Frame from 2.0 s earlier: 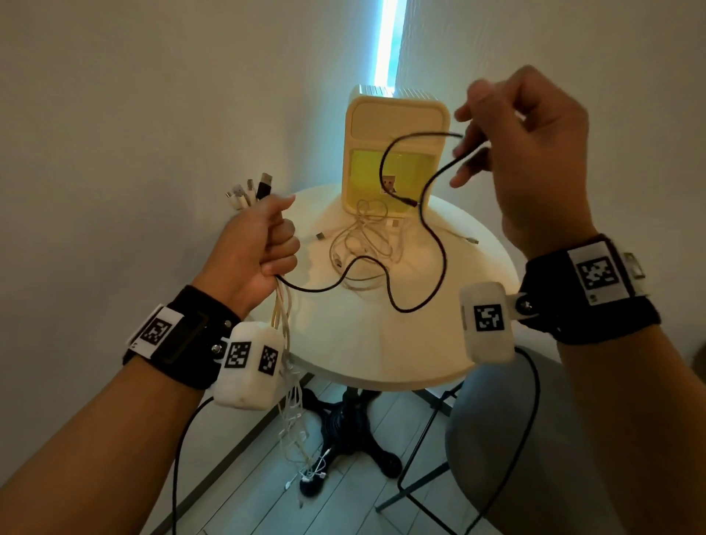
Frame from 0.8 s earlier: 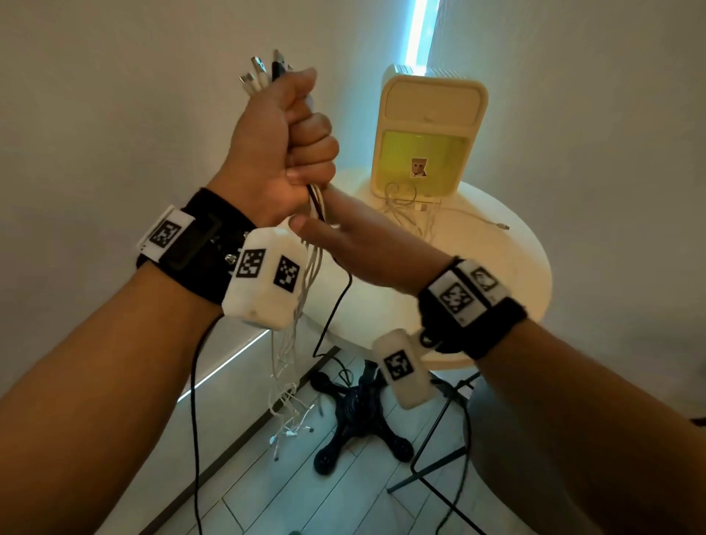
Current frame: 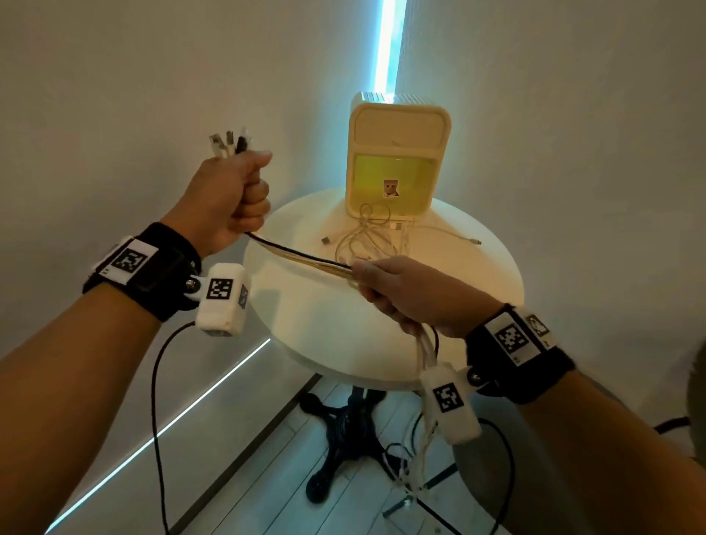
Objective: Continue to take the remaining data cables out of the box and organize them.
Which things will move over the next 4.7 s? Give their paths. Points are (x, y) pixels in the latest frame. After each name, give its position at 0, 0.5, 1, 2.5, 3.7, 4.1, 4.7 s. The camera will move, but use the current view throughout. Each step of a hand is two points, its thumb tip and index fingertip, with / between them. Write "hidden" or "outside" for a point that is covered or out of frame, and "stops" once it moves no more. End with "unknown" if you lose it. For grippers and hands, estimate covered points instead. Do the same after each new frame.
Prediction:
bundle of white and black data cables: (325, 266) (347, 300) (347, 283) (334, 200) (370, 292) (366, 310) (366, 288)
left hand: (265, 155)/(229, 172) (375, 218)/(366, 250) (389, 228)/(369, 253) (293, 139)/(274, 171) (328, 177)/(327, 204) (326, 174)/(311, 197) (335, 188)/(321, 217)
right hand: (357, 259)/(377, 296) (376, 258)/(392, 295) (386, 216)/(379, 256) (455, 301)/(456, 302) (422, 242)/(412, 268) (413, 233)/(386, 209) (338, 243)/(340, 281)

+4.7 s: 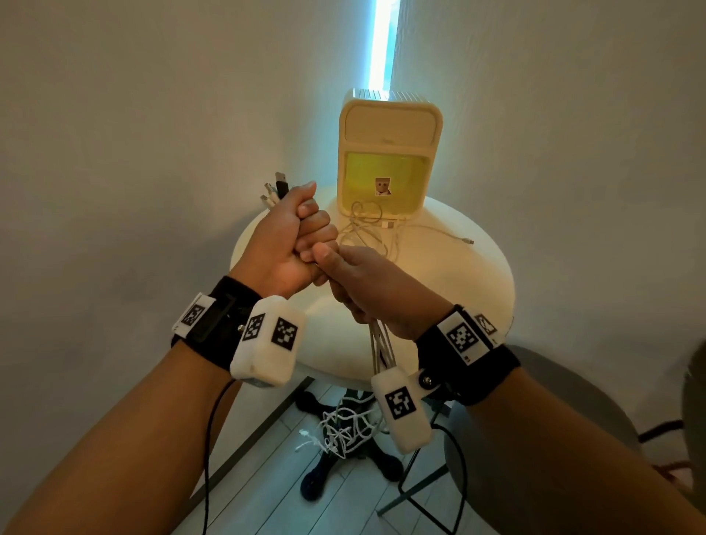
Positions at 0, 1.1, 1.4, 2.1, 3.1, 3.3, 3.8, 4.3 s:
bundle of white and black data cables: (347, 289) (335, 318) (326, 327) (322, 338) (339, 304) (324, 301) (333, 284) (309, 309)
long off-white data cable: (364, 226) (337, 240) (347, 233) (381, 161) (360, 224) (389, 266) (380, 272) (403, 275)
left hand: (318, 187)/(302, 216) (307, 225)/(292, 245) (327, 222)/(334, 242) (319, 229)/(306, 246) (344, 192)/(358, 209) (319, 188)/(330, 199) (345, 175)/(360, 189) (330, 180)/(339, 187)
right hand: (318, 243)/(321, 281) (347, 257)/(353, 259) (355, 227)/(363, 234) (427, 123)/(426, 135) (354, 237)/(357, 229) (379, 253)/(390, 263) (348, 213)/(357, 207) (393, 258)/(395, 265)

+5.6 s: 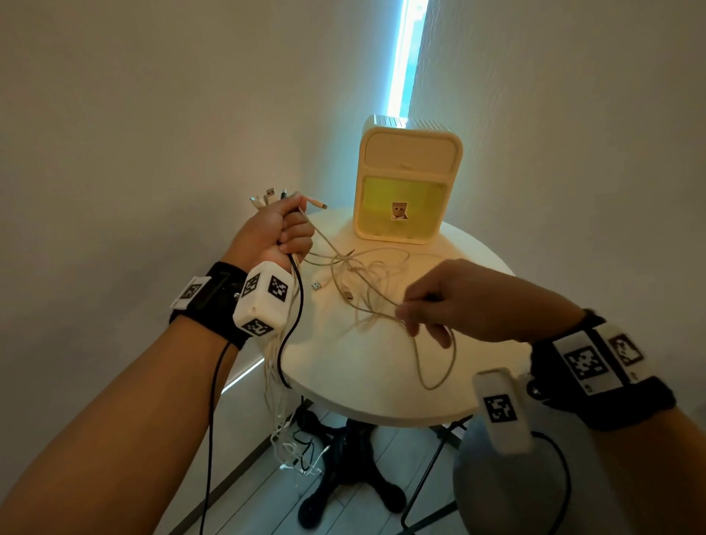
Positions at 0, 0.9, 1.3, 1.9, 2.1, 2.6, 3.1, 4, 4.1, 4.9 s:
bundle of white and black data cables: (287, 320) (297, 318) (309, 310) (280, 326) (286, 299) (296, 303) (270, 326) (185, 307) (174, 298) (168, 287)
long off-white data cable: (397, 314) (351, 325) (355, 322) (369, 333) (366, 338) (356, 364) (364, 342) (280, 359) (272, 376) (211, 452)
left hand: (303, 198)/(300, 207) (323, 209)/(337, 216) (337, 213)/(352, 221) (307, 208)/(311, 215) (308, 205)/(308, 218) (306, 211)/(305, 234) (282, 227)/(248, 241) (149, 164)/(117, 205) (125, 147)/(97, 192) (96, 104)/(62, 129)
right hand: (396, 307)/(415, 331) (323, 247)/(333, 248) (334, 244)/(345, 261) (368, 303)/(380, 308) (360, 308)/(375, 316) (312, 307)/(326, 320) (372, 309)/(376, 309) (279, 300)/(272, 323) (267, 334)/(259, 352) (222, 417)/(232, 431)

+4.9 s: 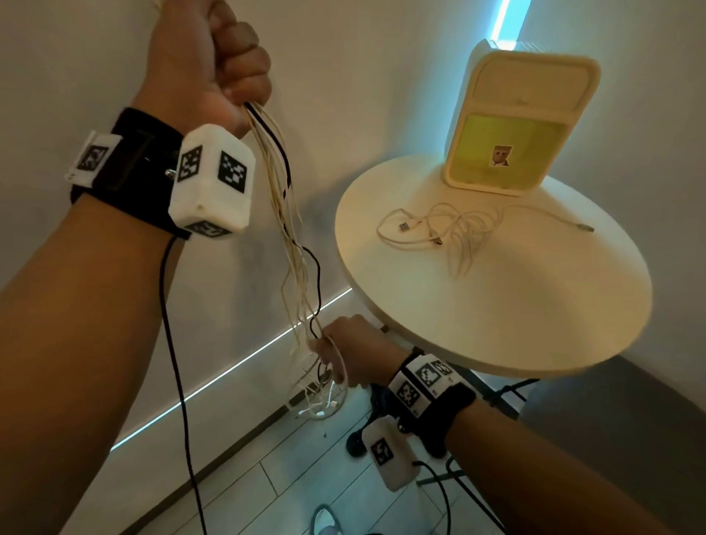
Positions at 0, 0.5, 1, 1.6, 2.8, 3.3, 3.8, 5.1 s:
bundle of white and black data cables: (287, 215) (300, 216) (301, 202) (277, 237) (303, 261) (302, 193) (319, 188) (308, 190)
left hand: (235, 6)/(209, 31) (255, 40)/(241, 92) (285, 62)/(276, 116) (287, 48)/(251, 102) (322, 208)/(284, 223) (298, 78)/(241, 102) (265, 60)/(232, 80) (284, 101)/(242, 115)
right hand: (319, 348)/(329, 361) (351, 349)/(347, 334) (296, 209)/(296, 225) (300, 270)/(291, 299) (315, 247)/(294, 254) (305, 301)/(294, 309) (326, 344)/(335, 341) (334, 360)/(339, 349)

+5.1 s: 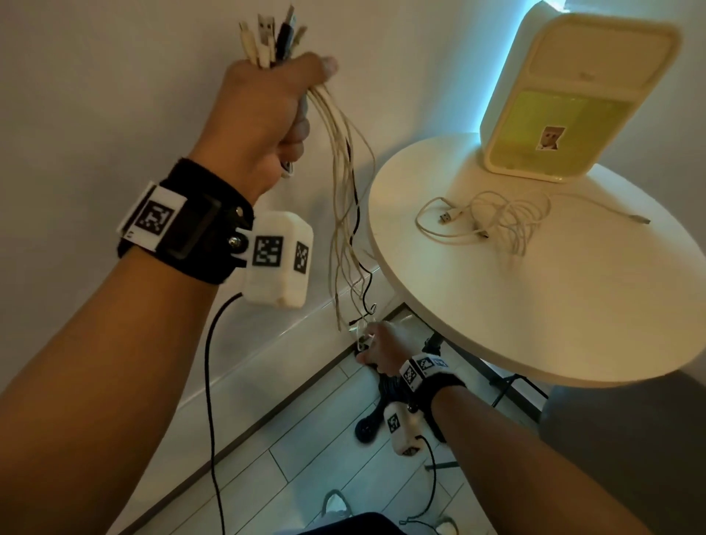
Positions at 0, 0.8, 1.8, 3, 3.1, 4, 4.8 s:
bundle of white and black data cables: (343, 176) (325, 217) (343, 217) (412, 223) (416, 234) (455, 233) (469, 216)
long white USB cable: (493, 218) (493, 218) (493, 218) (465, 220) (460, 218) (549, 215) (550, 213)
left hand: (334, 71)/(287, 88) (332, 141)/(296, 143) (357, 176)/(330, 188) (446, 92)/(413, 128) (461, 121)/(419, 140) (548, 115)/(537, 100) (578, 3)/(556, 82)
right hand: (360, 358)/(365, 346) (304, 279)/(318, 310) (337, 240)/(343, 248) (472, 202)/(455, 204) (469, 210)/(450, 207) (571, 82)/(579, 74) (522, 162)/(527, 106)

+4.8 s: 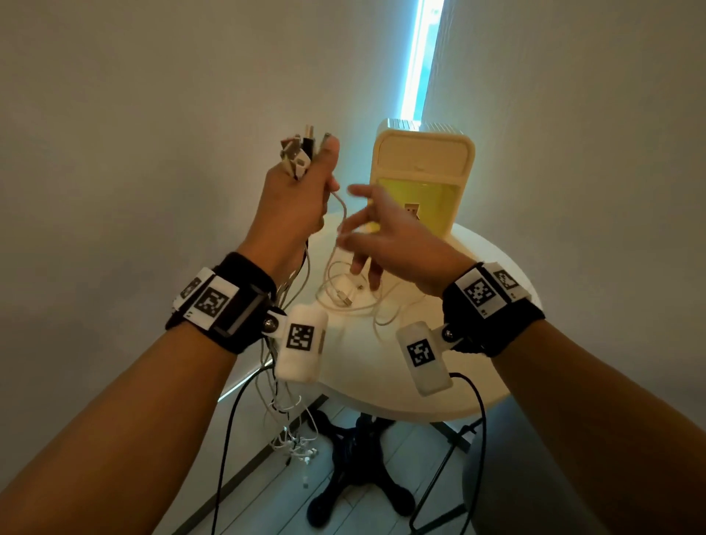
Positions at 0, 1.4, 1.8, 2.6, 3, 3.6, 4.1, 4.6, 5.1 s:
bundle of white and black data cables: (290, 281) (282, 286) (270, 266) (246, 295) (232, 298) (254, 295) (215, 287) (200, 288) (194, 315)
long white USB cable: (344, 276) (350, 250) (345, 182) (337, 241) (302, 254) (319, 265) (262, 251) (248, 254) (243, 294)
short white USB cable: (395, 309) (395, 309) (358, 300) (400, 291) (362, 249) (363, 250) (363, 250) (354, 257) (452, 282)
left hand: (333, 140)/(334, 186) (341, 202)/(326, 220) (290, 148)/(268, 175) (293, 216)/(267, 227) (285, 206)/(268, 223) (312, 199)/(305, 223) (251, 185)/(227, 212) (242, 183)/(213, 209) (243, 208)/(219, 236)
right hand: (338, 238)/(345, 197) (373, 221)/(371, 223) (406, 245)/(405, 252) (403, 196)/(394, 205) (373, 185)/(366, 188) (350, 226)/(344, 231) (366, 215)/(358, 214) (361, 212)/(359, 213) (252, 266)/(256, 238)

